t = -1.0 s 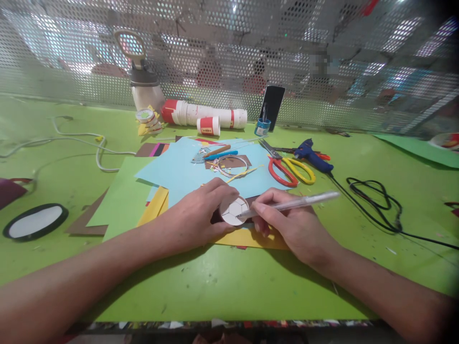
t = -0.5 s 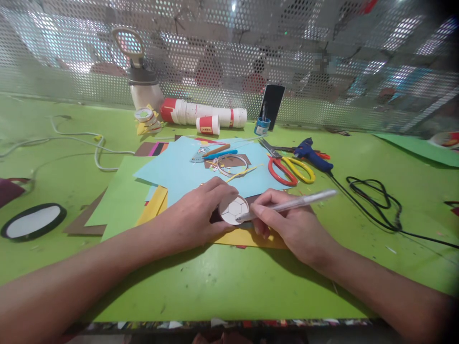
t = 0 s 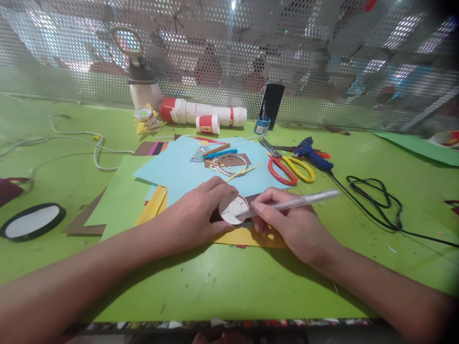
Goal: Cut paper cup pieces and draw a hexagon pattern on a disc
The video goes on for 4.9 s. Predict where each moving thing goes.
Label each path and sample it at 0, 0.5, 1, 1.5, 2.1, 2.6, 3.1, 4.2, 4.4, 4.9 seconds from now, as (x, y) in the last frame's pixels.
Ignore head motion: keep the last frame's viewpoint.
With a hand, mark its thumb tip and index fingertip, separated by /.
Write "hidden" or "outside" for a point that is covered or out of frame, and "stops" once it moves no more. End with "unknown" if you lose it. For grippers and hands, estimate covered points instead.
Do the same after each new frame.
white paper disc with hexagon pattern: (234, 209) (234, 209) (234, 210) (235, 210) (235, 212) (237, 213) (236, 210) (239, 206) (240, 207) (246, 213)
white pen: (288, 204) (287, 205) (287, 206) (289, 205) (287, 208) (286, 208) (318, 191) (300, 203) (302, 205) (307, 202)
left hand: (232, 223)/(238, 202) (232, 222)/(239, 201) (231, 221)/(239, 200) (232, 220)/(242, 200) (232, 219)/(243, 201) (236, 222)/(247, 202) (235, 221)/(244, 179) (242, 230)/(237, 193) (244, 228)/(244, 195) (241, 229)/(249, 192)
right hand: (251, 204)/(257, 217) (252, 205)/(257, 218) (251, 207)/(256, 219) (251, 207)/(257, 219) (251, 212)/(258, 223) (250, 213)/(254, 223) (277, 178)/(268, 184) (252, 204)/(254, 195) (253, 208)/(253, 198) (256, 204)/(259, 194)

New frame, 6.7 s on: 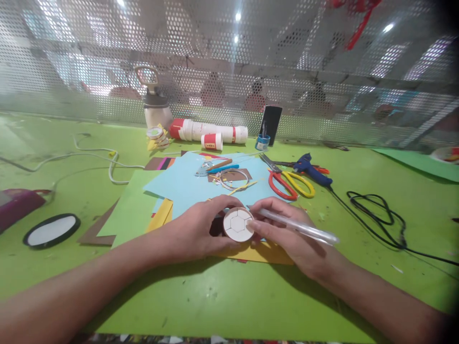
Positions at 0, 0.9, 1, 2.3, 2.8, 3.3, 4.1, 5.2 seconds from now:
white pen: (293, 224) (290, 219) (287, 221) (282, 222) stops
left hand: (246, 243)/(247, 216) (231, 236)/(233, 213) stops
right hand: (248, 222)/(254, 217) (254, 217)/(256, 227) (252, 219)/(255, 229) stops

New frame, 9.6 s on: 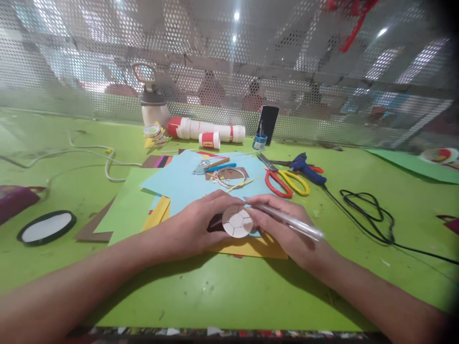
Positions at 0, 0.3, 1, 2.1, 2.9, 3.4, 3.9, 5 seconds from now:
white pen: (283, 218) (290, 212) (289, 213) (283, 209) (280, 216) stops
left hand: (239, 235)/(248, 208) (241, 234)/(242, 194) (241, 237)/(249, 206) (231, 231)/(238, 210) stops
right hand: (249, 212)/(247, 206) (249, 210)/(249, 204) (250, 210)/(251, 204) (256, 206)/(252, 216) (249, 215)/(251, 226) stops

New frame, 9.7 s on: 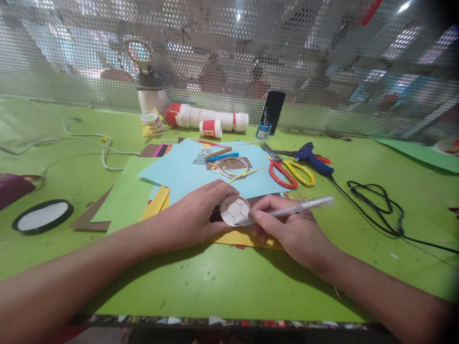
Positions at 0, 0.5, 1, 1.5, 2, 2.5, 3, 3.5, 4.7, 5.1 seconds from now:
white paper disc with hexagon pattern: (235, 210) (235, 211) (234, 210) (235, 211) (237, 209) (249, 215) (252, 227) (240, 209) (233, 211) (232, 212)
white pen: (284, 212) (285, 210) (283, 212) (297, 201) (288, 212) (297, 206) (292, 205) (287, 207) (288, 206) (287, 203)
left hand: (230, 222)/(237, 203) (229, 223)/(237, 203) (232, 224)/(237, 204) (233, 222)/(238, 203) (240, 225)/(234, 202) (247, 236)/(255, 207) (258, 250)/(263, 214) (245, 229)/(233, 202) (234, 223)/(233, 206) (240, 231)/(232, 207)
right hand: (249, 212)/(252, 224) (251, 208)/(252, 220) (250, 211)/(253, 223) (262, 194)/(259, 206) (249, 208)/(249, 198) (256, 202)/(254, 192) (252, 208)/(250, 199) (252, 202)/(249, 197) (255, 205)/(253, 220) (255, 203)/(250, 213)

